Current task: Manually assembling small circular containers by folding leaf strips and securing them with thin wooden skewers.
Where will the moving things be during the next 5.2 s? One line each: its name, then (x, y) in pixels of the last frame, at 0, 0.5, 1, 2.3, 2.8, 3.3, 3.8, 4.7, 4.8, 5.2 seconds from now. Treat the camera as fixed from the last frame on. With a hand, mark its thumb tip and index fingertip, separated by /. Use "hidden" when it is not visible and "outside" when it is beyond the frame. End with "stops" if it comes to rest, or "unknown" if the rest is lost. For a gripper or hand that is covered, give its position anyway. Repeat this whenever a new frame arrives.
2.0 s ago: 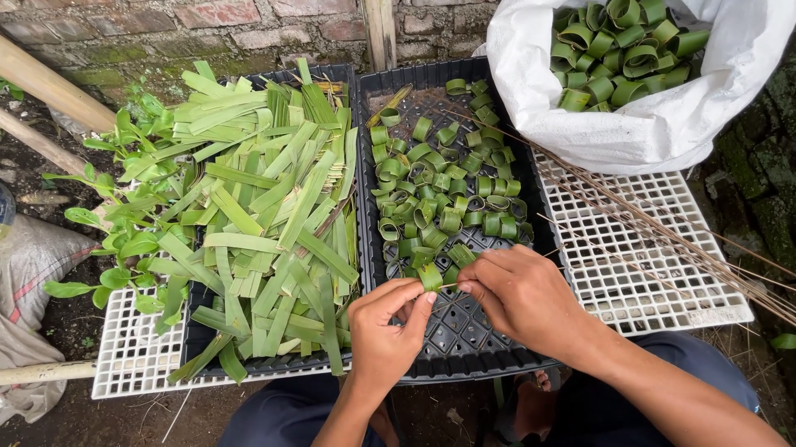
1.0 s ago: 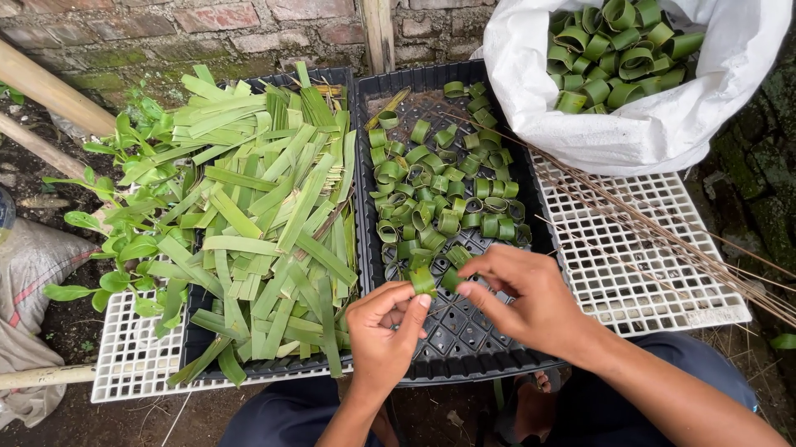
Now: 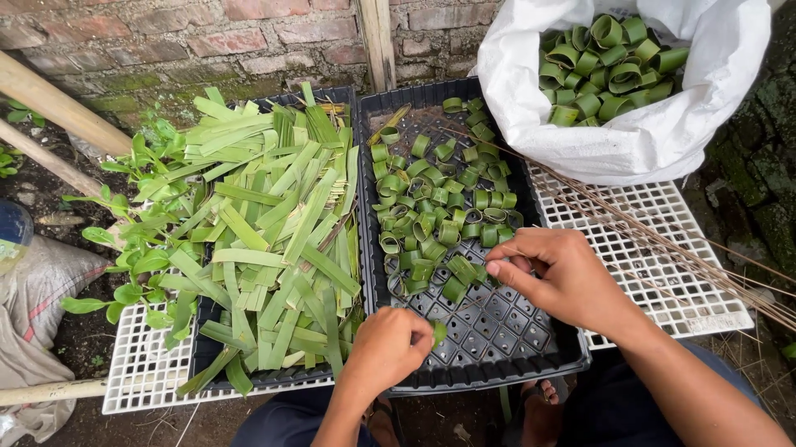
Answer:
small rolled green leaf ring: (437, 332) (453, 289) (453, 290) (453, 290) (453, 290) hidden hidden hidden hidden hidden
broad green leaf strip: (330, 269) (330, 269) (330, 272) (335, 264) (311, 273) (309, 275) (353, 294) (321, 313) (333, 315) (361, 308)
thin wooden skewer: (535, 258) (510, 281) (495, 295) (521, 262) stops
narrow green leaf strip: (310, 216) (310, 216) (310, 216) (419, 251) (397, 253) (333, 238) stops
left hand: (425, 336)/(422, 363) (455, 312)/(460, 301) (322, 274)/(311, 270) (336, 268)/(337, 266) (323, 273)/(327, 267) (323, 272)/(324, 276) (427, 291)/(433, 291) (384, 293)/(393, 291) (400, 297)/(413, 299) (425, 297)/(438, 305)
right hand: (488, 270)/(484, 265) (462, 313)/(477, 322) (469, 317)/(469, 312) (445, 260)/(435, 247) (418, 232)/(424, 247) (405, 272)/(389, 276) (440, 295)/(445, 306) (436, 326)/(464, 347) (438, 304)/(434, 306) (440, 308)/(437, 333)

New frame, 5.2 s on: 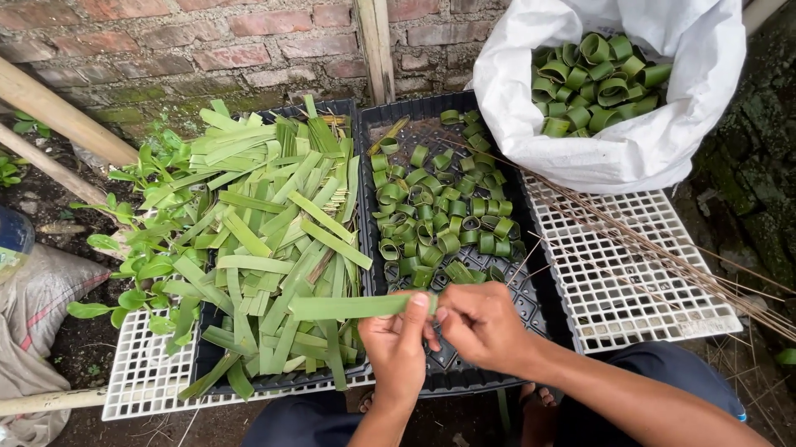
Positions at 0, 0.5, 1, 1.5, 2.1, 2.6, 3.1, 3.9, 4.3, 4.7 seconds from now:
broad green leaf strip: (362, 307) (368, 280) (388, 306) (401, 297) (426, 296) (434, 296) (436, 288) stops
left hand: (423, 298)/(436, 306) (412, 293)/(427, 310) (373, 280)/(387, 289) (387, 283)/(397, 304) (409, 294)/(415, 294) (418, 303)/(427, 301) (420, 301)/(419, 297) (421, 299)/(428, 308) stops
right hand: (437, 308)/(435, 332) (426, 304)/(434, 323) (430, 320)/(416, 321) (426, 336)/(418, 326) (427, 309)/(439, 322) (444, 296)/(439, 308) (444, 297)/(443, 306) (440, 304)/(424, 295) (439, 306)/(423, 298) (438, 300)/(432, 305)

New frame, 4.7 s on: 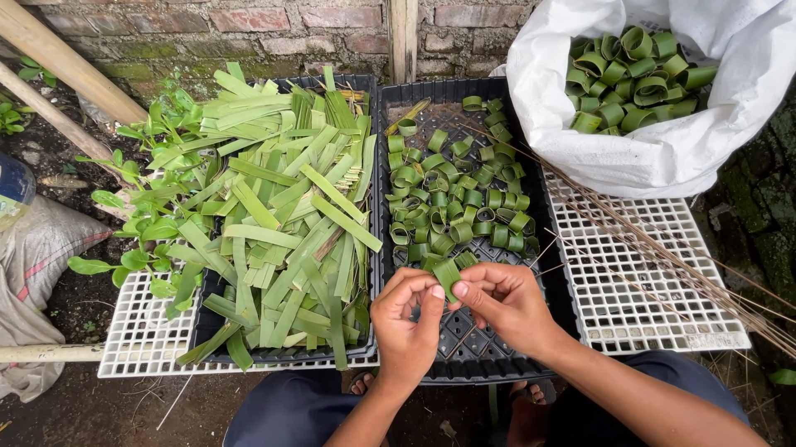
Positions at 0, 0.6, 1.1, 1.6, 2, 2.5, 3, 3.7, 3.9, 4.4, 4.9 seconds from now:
broad green leaf strip: (448, 278) (444, 304) (493, 423) outside (427, 385) (454, 294) (457, 278) (427, 263) (432, 270) (463, 283) (455, 287)
thin wooden skewer: (541, 255) (541, 255) (541, 255) (541, 255) (541, 255) (541, 255) (541, 255) (527, 305) (520, 286) (522, 288) (518, 279)
left hand: (441, 287)/(445, 292) (441, 315)/(446, 320) (489, 436)/(489, 435) outside (424, 407)/(426, 374) (456, 311)/(463, 300) (462, 294)/(468, 290) (430, 273)/(434, 264) (435, 282)/(439, 272) (467, 302)/(467, 280) (452, 303)/(450, 300)
right hand: (454, 289)/(447, 293) (454, 328)/(456, 326) outside outside (431, 417)/(428, 416) (457, 318)/(453, 318) (461, 296)/(456, 290) (480, 351)/(465, 354) (480, 301)/(467, 295) (469, 283)/(475, 296) (456, 328)/(459, 256)

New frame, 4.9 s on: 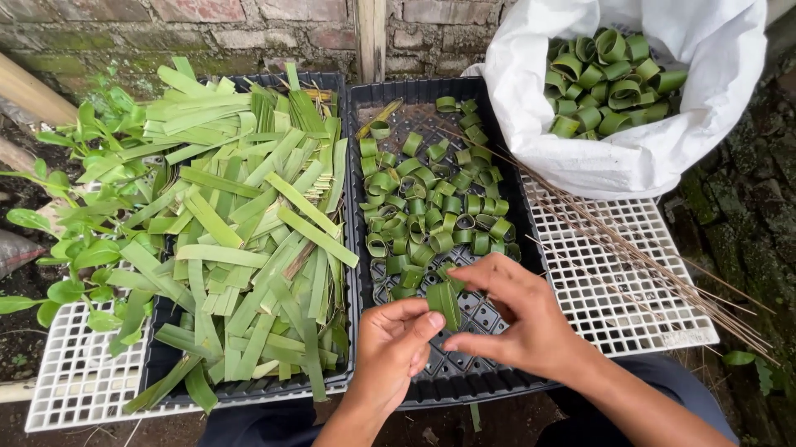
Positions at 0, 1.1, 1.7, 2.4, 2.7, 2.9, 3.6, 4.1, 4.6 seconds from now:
broad green leaf strip: (444, 304) (460, 328) (455, 331) (455, 330) (458, 325) (456, 327) (443, 314) (444, 312) (443, 305)
thin wooden skewer: (504, 288) (528, 279) (531, 276) (531, 276) (533, 275) (533, 275) (530, 276) (529, 276) (524, 279)
left hand: (441, 320)/(438, 315) (447, 343)/(451, 337) (441, 331)/(453, 336) (441, 336)/(456, 334) (450, 345)/(458, 335) (452, 349)/(458, 338) (438, 333)/(448, 326) (440, 329)/(449, 321) (444, 325)/(453, 315)
right hand: (448, 351)/(448, 273) (459, 357)/(451, 307) (453, 358)/(441, 310) (454, 358)/(445, 305) (459, 360)/(449, 303) (460, 364)/(449, 304) (458, 338)/(459, 322) (457, 338)/(456, 327) (455, 324)/(449, 319)

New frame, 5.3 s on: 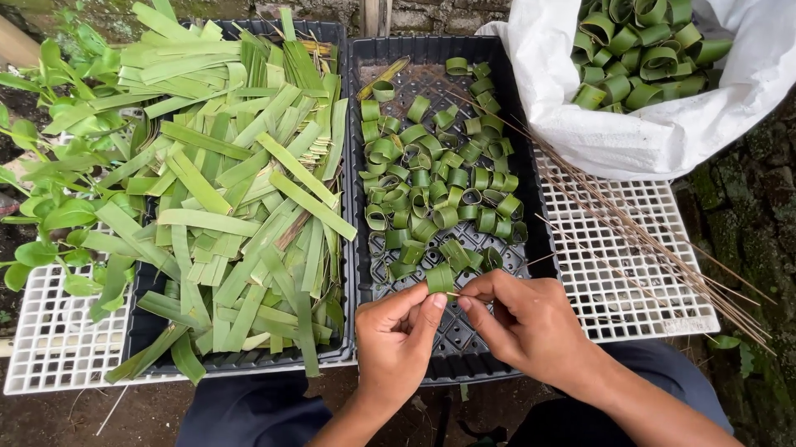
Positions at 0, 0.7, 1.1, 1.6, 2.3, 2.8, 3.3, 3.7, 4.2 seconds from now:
broad green leaf strip: (440, 279) (450, 289) (454, 292) (451, 290) (444, 279) (446, 279) (451, 281) (455, 292) (453, 307)
left hand: (442, 298)/(442, 324) (444, 302)/(450, 293) (444, 302)/(451, 296) (438, 298)/(449, 293) (440, 297)/(438, 274) (441, 297)/(440, 274) (447, 302)/(446, 274) (444, 303)/(449, 299) (444, 313)/(437, 331)
right hand: (462, 303)/(466, 300) (468, 308)/(471, 313) (465, 309)/(473, 317) (459, 304)/(464, 310) (459, 296)/(458, 289) (462, 293)/(460, 287) (455, 298)/(458, 302) (458, 301)/(468, 310) (454, 317)/(463, 322)

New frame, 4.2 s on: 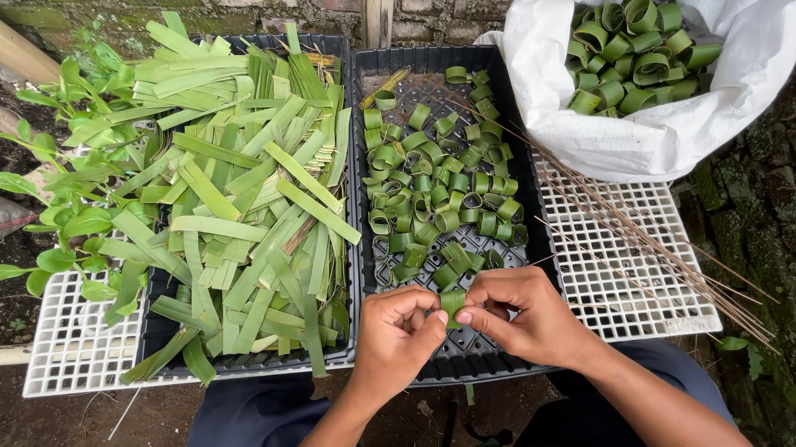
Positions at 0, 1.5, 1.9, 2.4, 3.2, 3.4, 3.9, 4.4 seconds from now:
broad green leaf strip: (453, 307) (451, 302) (452, 302) (455, 294) (451, 290) (451, 290) (445, 291) (414, 256)
thin wooden skewer: (507, 279) (506, 280) (506, 280) (507, 276) (508, 275) (507, 276) (504, 270) (526, 265)
left hand: (445, 313)/(438, 330) (441, 309)/(445, 314) (445, 311)/(450, 317) (441, 303)/(449, 302) (448, 305)/(441, 306) (450, 302)/(444, 307) (443, 302)/(447, 310) (412, 272)/(417, 264)
right hand: (454, 315)/(462, 321) (465, 313)/(466, 308) (466, 311)/(466, 308) (466, 303)/(465, 301) (464, 301)/(462, 298) (463, 299)/(468, 297) (469, 297)/(466, 293) (484, 264)/(479, 266)

